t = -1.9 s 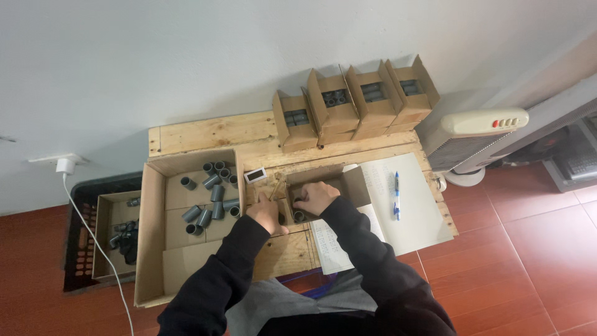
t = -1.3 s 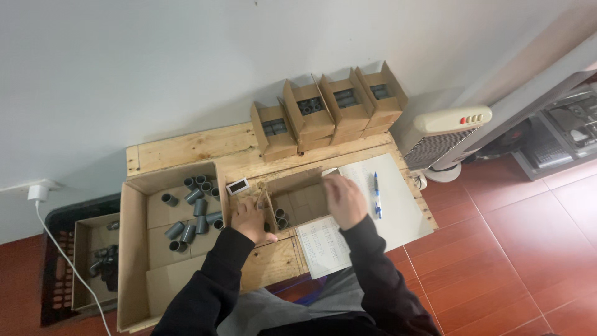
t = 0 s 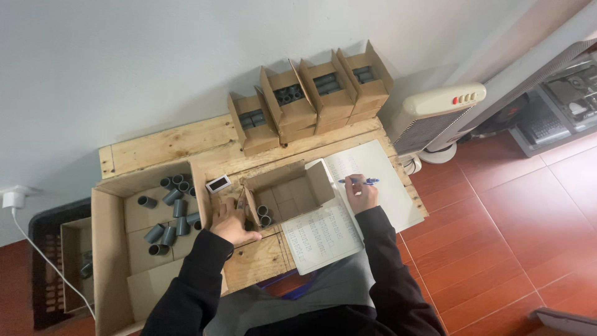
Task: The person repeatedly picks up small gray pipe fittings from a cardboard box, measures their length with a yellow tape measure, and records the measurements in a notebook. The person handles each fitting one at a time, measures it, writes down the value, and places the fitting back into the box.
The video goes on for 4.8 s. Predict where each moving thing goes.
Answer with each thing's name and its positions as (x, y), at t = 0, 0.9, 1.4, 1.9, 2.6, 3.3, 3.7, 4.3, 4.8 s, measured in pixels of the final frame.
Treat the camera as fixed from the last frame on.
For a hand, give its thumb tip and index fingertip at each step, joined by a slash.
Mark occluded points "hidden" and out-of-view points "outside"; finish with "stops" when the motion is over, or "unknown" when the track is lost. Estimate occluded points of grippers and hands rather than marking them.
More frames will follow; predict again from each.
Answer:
yellow and black tape measure: (246, 223) (232, 234) (232, 234) (232, 234) (245, 225) (238, 200) (255, 209) stops
gray pipe fitting: (155, 250) (155, 250) (152, 253) (240, 224) (276, 161) (278, 161) (278, 162) (276, 162) (273, 161)
left hand: (263, 237)/(240, 197) (234, 226)/(230, 208) (155, 259)/(154, 243) (236, 235)/(229, 223) (250, 242)/(244, 218) (253, 213)/(246, 178) (263, 226)/(261, 186) stops
right hand: (348, 178)/(348, 179) (370, 184)/(355, 177) (375, 182)/(360, 172) (258, 227)/(250, 207) (266, 169)/(273, 155) (270, 167)/(278, 155) (276, 170)/(273, 155) (275, 171)/(272, 156) (271, 169)/(269, 155)

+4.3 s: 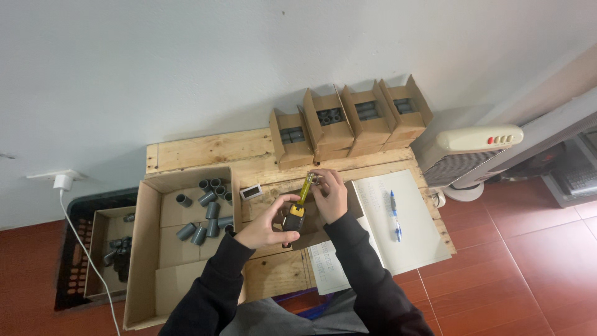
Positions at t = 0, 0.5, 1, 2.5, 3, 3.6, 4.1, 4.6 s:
gray pipe fitting: (314, 177) (311, 176) (311, 171) (302, 171) (303, 170) (303, 171) (309, 168) (307, 167)
left hand: (300, 239)/(299, 200) (297, 237)/(296, 199) (297, 234)/(293, 191) stops
right hand: (312, 187)/(311, 172) (308, 184)/(309, 171) (303, 178)/(311, 167) (298, 174)/(298, 165) (298, 173)/(298, 163) (300, 172)/(299, 163) (313, 169)/(308, 166) (315, 167)/(305, 166)

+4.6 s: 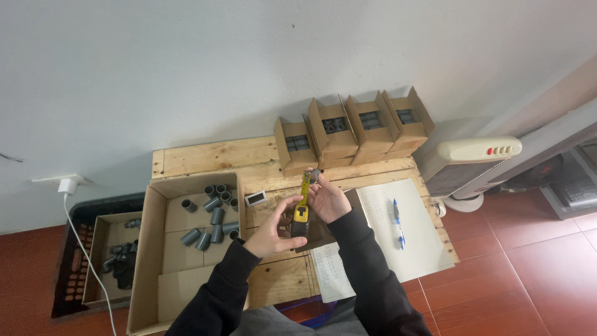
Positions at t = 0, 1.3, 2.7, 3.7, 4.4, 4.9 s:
yellow and black tape measure: (299, 223) (301, 222) (299, 222) (277, 241) hidden hidden
gray pipe fitting: (312, 175) (314, 176) (313, 176) (298, 203) (293, 220) (292, 220)
left hand: (306, 241)/(301, 196) (308, 239)/(300, 194) (308, 242)/(301, 197) (283, 257)/(269, 232) (294, 256)/(290, 191) (296, 255)/(294, 191)
right hand: (319, 175)/(310, 174) (311, 182)/(317, 168) (310, 183)/(315, 169) (304, 206)/(305, 197) (299, 216)/(300, 222) (387, 203)/(386, 198)

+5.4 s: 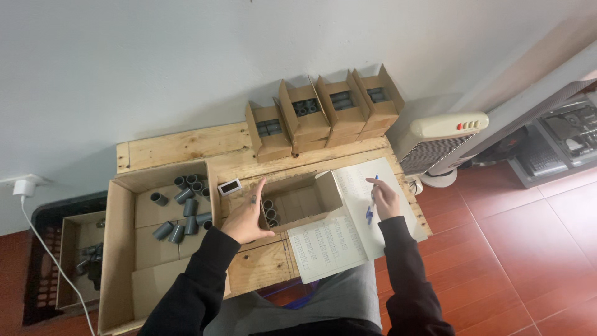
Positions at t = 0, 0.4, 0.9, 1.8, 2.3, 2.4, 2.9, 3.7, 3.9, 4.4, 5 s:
yellow and black tape measure: hidden hidden hidden hidden (242, 234) (242, 234) (242, 234) (242, 234) (254, 229) (252, 217) (254, 201)
blue and white pen: (372, 200) (378, 188) (371, 188) (376, 201) (366, 201) stops
gray pipe fitting: (163, 231) (163, 231) (163, 231) (163, 231) (163, 231) (163, 230) (165, 227) (283, 163) stops
left hand: (276, 237)/(267, 175) (275, 237)/(267, 176) (276, 237)/(267, 175) (274, 238)/(265, 178) (231, 219)/(225, 177) (198, 208)/(199, 192) (161, 236)/(162, 225) (254, 215)/(245, 198) (257, 238)/(247, 221) (263, 219)/(246, 212) (260, 199)/(266, 186)
right hand: (376, 190)/(366, 180) (359, 188)/(358, 187) (356, 191)/(356, 190) (384, 191)/(373, 183) (374, 188)/(364, 182) (366, 185)/(356, 180) (325, 186)/(314, 184) (278, 171)/(280, 153) (274, 167)/(279, 151) stops

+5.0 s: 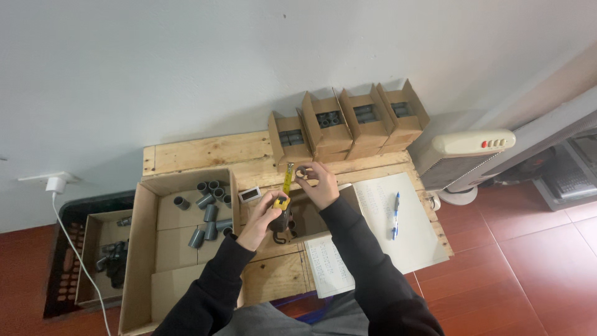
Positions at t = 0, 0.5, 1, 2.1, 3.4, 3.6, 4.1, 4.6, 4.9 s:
left hand: (282, 210)/(288, 198) (293, 215)/(289, 192) (293, 215)/(290, 193) (303, 232)/(292, 195) (303, 229)/(291, 194) (303, 228)/(291, 194) (302, 227)/(290, 193) (303, 234)/(293, 197) (304, 232)/(294, 197)
right hand: (294, 180)/(299, 165) (300, 179)/(302, 164) (300, 179)/(303, 164) (302, 170)/(303, 155) (303, 170)/(300, 157) (302, 170)/(300, 157) (306, 169)/(301, 156) (312, 171)/(305, 159) (313, 171)/(305, 156)

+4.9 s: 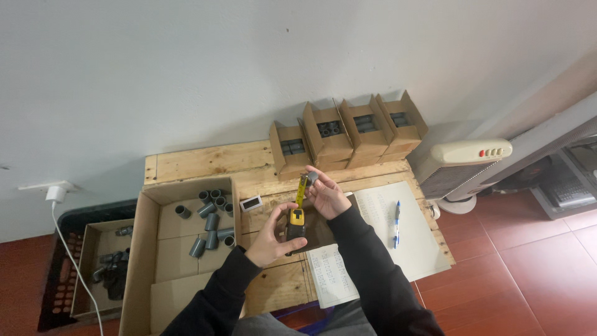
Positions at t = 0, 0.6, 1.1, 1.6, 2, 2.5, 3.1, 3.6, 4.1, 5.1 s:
yellow and black tape measure: (296, 226) (296, 226) (296, 226) (297, 225) (297, 225) (297, 226) (296, 226) (268, 217) (275, 242) hidden
gray pipe fitting: (311, 177) (310, 179) (311, 179) (309, 179) (309, 179) (309, 180) (308, 180) (320, 193) (310, 214) (303, 242)
left hand: (308, 243)/(298, 207) (307, 244)/(297, 208) (308, 245)/(298, 208) (309, 240)/(295, 202) (309, 241)/(295, 203) (309, 241)/(295, 202) (307, 241)/(294, 203) (279, 226)/(265, 204) (284, 257)/(269, 238) (295, 258)/(287, 198)
right hand: (315, 182)/(307, 167) (315, 183)/(307, 168) (316, 183)/(308, 168) (304, 187)/(311, 172) (304, 186)/(311, 174) (305, 187)/(311, 174) (304, 187)/(311, 174) (324, 190)/(320, 181) (314, 218)/(312, 206) (314, 218)/(306, 211)

